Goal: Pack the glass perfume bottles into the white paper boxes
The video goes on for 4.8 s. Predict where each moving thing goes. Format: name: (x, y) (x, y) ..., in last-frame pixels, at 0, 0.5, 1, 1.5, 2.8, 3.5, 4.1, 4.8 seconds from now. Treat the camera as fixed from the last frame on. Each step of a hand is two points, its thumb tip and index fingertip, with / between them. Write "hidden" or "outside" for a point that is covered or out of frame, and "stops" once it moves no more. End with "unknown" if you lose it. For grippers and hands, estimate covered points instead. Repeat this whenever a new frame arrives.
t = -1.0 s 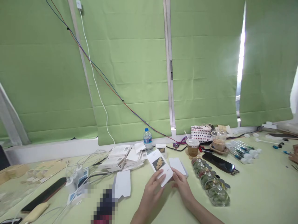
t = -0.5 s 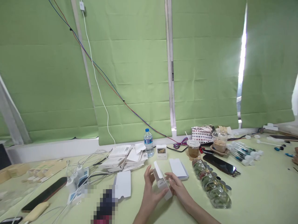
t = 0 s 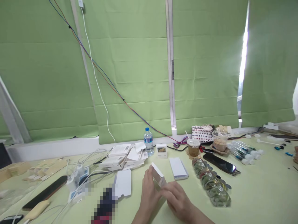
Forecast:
white paper box with picture: (158, 177) (159, 177) (160, 176) (160, 176) (161, 176) (149, 178) (147, 179) (165, 179)
left hand: (162, 183)/(153, 167) (164, 182)/(154, 169) (161, 186)/(152, 167) (161, 187)/(152, 167) (182, 192)/(183, 184) (156, 173)/(158, 168) (155, 178)/(160, 172) (164, 176)/(160, 176)
right hand: (167, 195)/(159, 192) (170, 180)/(163, 173) (167, 184)/(168, 165) (168, 185)/(169, 164) (230, 190)/(225, 186) (230, 191)/(229, 183) (249, 194)/(246, 191) (243, 192)/(239, 189)

